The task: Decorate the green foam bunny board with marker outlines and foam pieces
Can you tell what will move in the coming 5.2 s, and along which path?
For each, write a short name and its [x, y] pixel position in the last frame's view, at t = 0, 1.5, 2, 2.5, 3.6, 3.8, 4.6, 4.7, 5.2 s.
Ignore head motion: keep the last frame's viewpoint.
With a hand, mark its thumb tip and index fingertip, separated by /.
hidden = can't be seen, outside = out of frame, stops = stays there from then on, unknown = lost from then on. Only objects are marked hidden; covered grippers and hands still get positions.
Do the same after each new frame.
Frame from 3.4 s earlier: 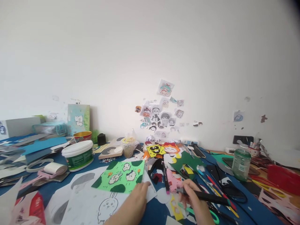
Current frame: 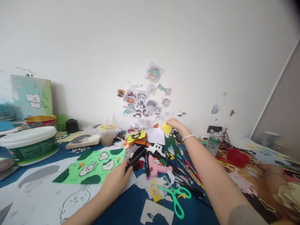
black marker with green end: [135, 159] hidden hidden [135, 174] stops
large yellow foam piece: [166, 129] [162, 138] [170, 139] [179, 134] [183, 137] [178, 135] [139, 210] [141, 211] [141, 211]
white foam piece with rounded lobes: [156, 136] [157, 143] [165, 135] hidden [150, 143] [156, 148] [153, 148] stops
right hand: [167, 123]/[168, 125] [165, 138]/[165, 135] [176, 137]/[178, 135] [181, 135]/[182, 134] [187, 139]/[188, 136] [181, 139]/[182, 134] [163, 190]/[159, 178] [165, 187]/[160, 177] [188, 180]/[182, 175]

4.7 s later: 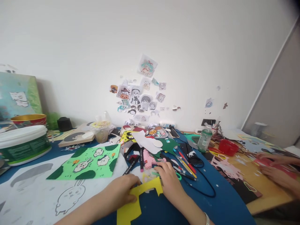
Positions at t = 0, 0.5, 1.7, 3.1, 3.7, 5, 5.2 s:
large yellow foam piece: [135, 201] [134, 201] [130, 203] [124, 214] stops
patterned mechanical pencil: hidden hidden [174, 166] [149, 192] [151, 190] stops
left hand: [132, 198]/[138, 189] [137, 203]/[139, 190] [127, 210]/[138, 191] [123, 210]/[127, 195] stops
right hand: [158, 178]/[153, 169] [179, 171]/[174, 166] [171, 172]/[171, 171] [126, 202]/[136, 205] [128, 202]/[138, 204] [131, 198]/[139, 201] [131, 196]/[139, 201]

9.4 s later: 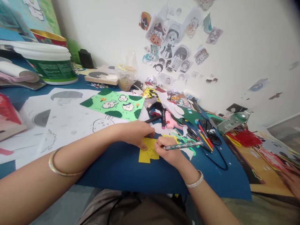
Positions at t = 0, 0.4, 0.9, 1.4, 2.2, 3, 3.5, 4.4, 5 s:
large yellow foam piece: [149, 150] [149, 150] [149, 150] [148, 150] [150, 112] [140, 88] [142, 92] [158, 103] [165, 108]
green scissors: [188, 143] [188, 143] [188, 143] [188, 143] [188, 143] [188, 143] [188, 143] [201, 133] [196, 128]
patterned mechanical pencil: [180, 146] [179, 144] [180, 146] [179, 148] [180, 140] [158, 142] stops
left hand: [145, 149]/[150, 140] [145, 148]/[151, 140] [145, 148]/[151, 140] [145, 147]/[151, 140] [147, 111]/[147, 112] [138, 92]/[132, 84] [142, 90]/[137, 87] [147, 101]/[149, 102] [145, 109]/[154, 104]
right hand: [156, 145]/[165, 150] [156, 147]/[165, 150] [156, 144]/[165, 149] [154, 144]/[164, 150] [185, 129]/[179, 127] [167, 124]/[162, 120] [201, 133]/[196, 131] [208, 131]/[205, 132] [197, 134]/[203, 125]

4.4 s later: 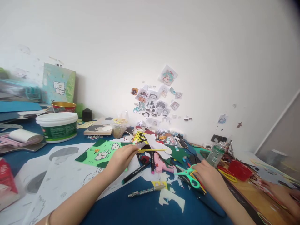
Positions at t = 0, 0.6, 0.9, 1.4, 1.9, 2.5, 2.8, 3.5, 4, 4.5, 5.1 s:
large yellow foam piece: [146, 151] [151, 154] [151, 159] [138, 143] [148, 143] [149, 145] [149, 145] [140, 142] [144, 144] [146, 144] [147, 145]
green scissors: [188, 174] [183, 168] [182, 164] [159, 151] [155, 147] [157, 148] [157, 148] [159, 148] [154, 151] [154, 153] [156, 153]
left hand: [137, 151]/[139, 150] [136, 158]/[142, 153] [136, 159]/[142, 156] [134, 149]/[134, 150] [141, 157]/[143, 159] [143, 157]/[145, 155] [143, 158]/[146, 156] [143, 153]/[141, 154] [142, 156]/[143, 156] [142, 153]/[142, 152] [146, 158]/[145, 154]
right hand: [196, 170]/[194, 172] [187, 175]/[189, 164] [183, 169]/[187, 159] [155, 153]/[154, 149] [145, 149]/[152, 143] [149, 149]/[153, 142] [148, 149]/[155, 142] [149, 149]/[155, 141] [144, 152]/[149, 144] [152, 148]/[149, 143] [154, 147]/[148, 144]

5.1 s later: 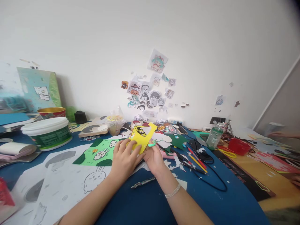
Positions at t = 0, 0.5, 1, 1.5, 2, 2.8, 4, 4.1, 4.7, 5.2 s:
large yellow foam piece: [142, 138] [145, 137] [145, 139] [146, 138] [145, 139] [139, 143] [131, 138] [131, 139] [132, 141] [133, 143]
green scissors: [151, 144] [151, 145] [151, 146] [150, 147] [153, 148] [148, 144] [139, 154] stops
left hand: [143, 151]/[141, 148] [137, 150]/[142, 147] [135, 150]/[143, 147] [137, 151]/[142, 148] [139, 151]/[143, 147] [133, 141]/[132, 142] [132, 140]/[131, 143] [132, 139]/[131, 144] [134, 140]/[131, 147] [134, 144]/[130, 150]
right hand: [150, 140]/[144, 137] [148, 141]/[147, 136] [147, 143]/[148, 138] [146, 144]/[149, 137] [149, 144]/[150, 135] [139, 151]/[144, 144] [130, 163]/[130, 157] [130, 164]/[130, 158] [131, 164]/[134, 160] [132, 166]/[134, 161]

